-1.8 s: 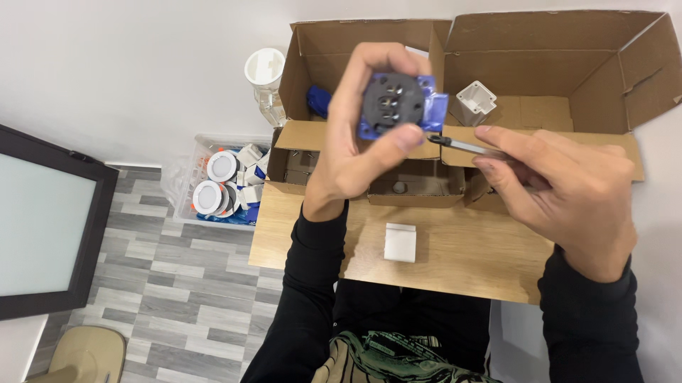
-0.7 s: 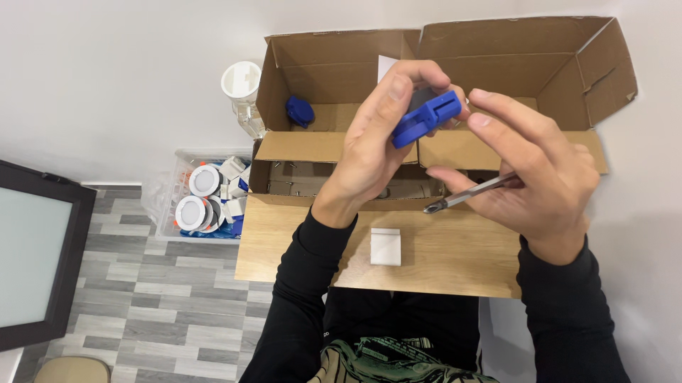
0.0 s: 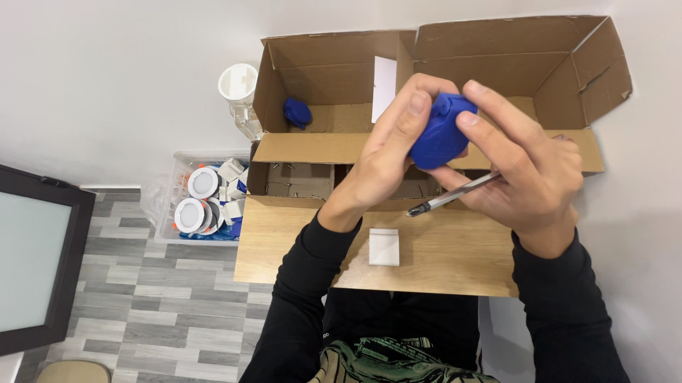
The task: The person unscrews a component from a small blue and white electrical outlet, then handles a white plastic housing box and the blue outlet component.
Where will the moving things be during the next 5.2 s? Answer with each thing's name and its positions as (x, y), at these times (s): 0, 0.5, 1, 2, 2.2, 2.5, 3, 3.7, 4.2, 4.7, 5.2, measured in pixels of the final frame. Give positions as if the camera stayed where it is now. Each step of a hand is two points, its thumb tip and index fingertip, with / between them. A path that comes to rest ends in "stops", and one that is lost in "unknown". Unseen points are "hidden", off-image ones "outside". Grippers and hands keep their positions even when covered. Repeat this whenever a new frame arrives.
blue outlet with flip lid and black back: (441, 131) (443, 157) (460, 149) (456, 145) stops
orange-handled screwdriver: (490, 179) (503, 200) (583, 149) (578, 130) (577, 130) (578, 132) (578, 135) (577, 139) (576, 141) stops
left hand: (423, 99)/(461, 103) (414, 100)/(450, 133) (428, 107)/(444, 152) (424, 102)/(443, 150) (424, 104)/(445, 152) (426, 103)/(445, 151) (425, 105)/(445, 152) (425, 106)/(442, 151) (426, 108)/(441, 150) stops
right hand: (424, 155)/(467, 118) (440, 195)/(471, 139) (557, 127)/(531, 167) (551, 105)/(523, 155) (551, 107)/(530, 156) (552, 109)/(537, 159) (553, 116)/(544, 153) (553, 120)/(544, 154) (547, 125)/(538, 166) (548, 125)/(538, 170) (548, 128)/(515, 173)

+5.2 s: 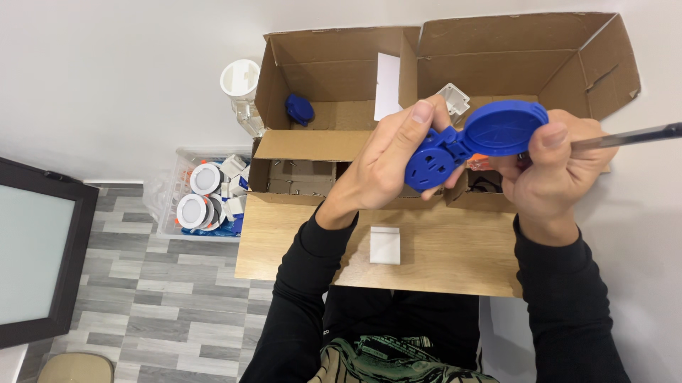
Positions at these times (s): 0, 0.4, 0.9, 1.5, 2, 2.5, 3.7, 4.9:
blue outlet with flip lid and black back: (455, 148) (454, 148) (455, 148) (454, 148) (441, 167) (425, 133) (450, 146) (293, 75)
orange-handled screwdriver: (580, 145) (579, 146) (578, 146) (574, 150) (507, 207) (540, 195) (537, 180) (443, 211)
left hand: (430, 108)/(439, 145) (429, 108)/(440, 147) (429, 107)/(438, 147) (430, 105)/(441, 144) (428, 137)/(458, 143) (417, 155)/(445, 102) (469, 197)/(463, 105) (311, 46)/(301, 35)
right hand: (552, 128)/(518, 173) (554, 130)/(545, 171) (548, 130)/(551, 169) (547, 145)/(533, 170) (429, 191)/(473, 148) (481, 179)/(511, 124) (492, 142)/(501, 116) (416, 218)/(407, 198)

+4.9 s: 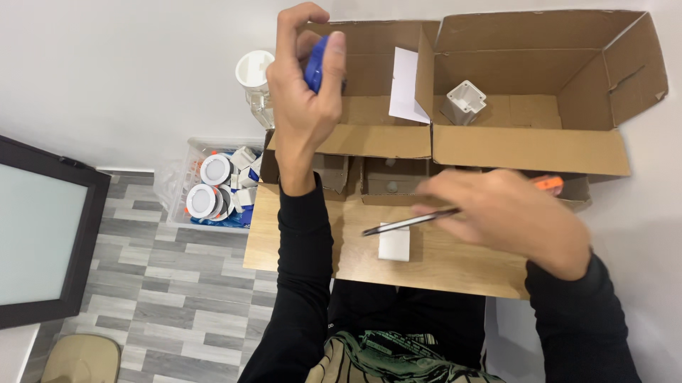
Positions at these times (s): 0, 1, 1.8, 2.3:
blue outlet with flip lid and black back: (321, 66) (324, 113) (335, 120) (335, 120)
orange-handled screwdriver: (458, 211) (412, 237) (436, 222) (559, 223)
white plastic housing box: (394, 243) (387, 250) (405, 228) (529, 206)
left hand: (338, 38)/(329, 27) (308, 94)/(317, 76) (363, 107)/(358, 87) (462, 225)/(490, 99)
right hand: (431, 217)/(422, 196) (402, 248)/(382, 233) (421, 255)/(389, 204) (485, 254)/(544, 174)

